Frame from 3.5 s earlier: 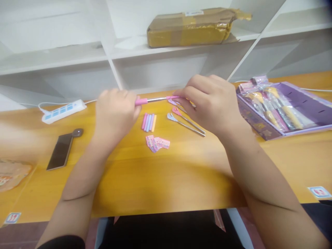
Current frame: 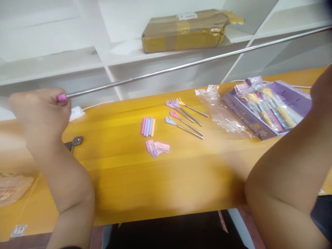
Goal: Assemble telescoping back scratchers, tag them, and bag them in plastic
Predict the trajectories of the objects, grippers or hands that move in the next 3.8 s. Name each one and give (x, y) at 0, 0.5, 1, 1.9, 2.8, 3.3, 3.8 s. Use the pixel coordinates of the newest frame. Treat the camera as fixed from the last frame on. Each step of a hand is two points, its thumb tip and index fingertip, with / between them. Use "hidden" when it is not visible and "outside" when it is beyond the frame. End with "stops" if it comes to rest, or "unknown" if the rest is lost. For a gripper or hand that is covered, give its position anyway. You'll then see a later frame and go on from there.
pink telescoping back scratcher: (195, 63) (155, 94) (144, 111) (139, 116) (151, 120) (155, 121) (154, 116)
left hand: (62, 96)/(54, 109) (112, 105)/(111, 115) (124, 112)/(124, 126) (121, 116)/(121, 127) (129, 122)/(129, 132) (138, 125)/(134, 135) (133, 116)/(129, 129)

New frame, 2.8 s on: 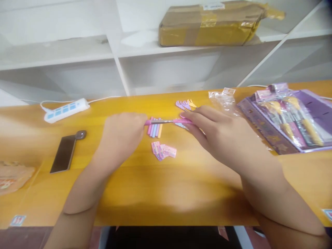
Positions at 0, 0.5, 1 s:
left hand: (138, 122)/(136, 133) (147, 127)/(141, 136) (143, 116)/(137, 129)
right hand: (187, 125)/(184, 120) (192, 130)/(191, 124) (199, 119)/(188, 117)

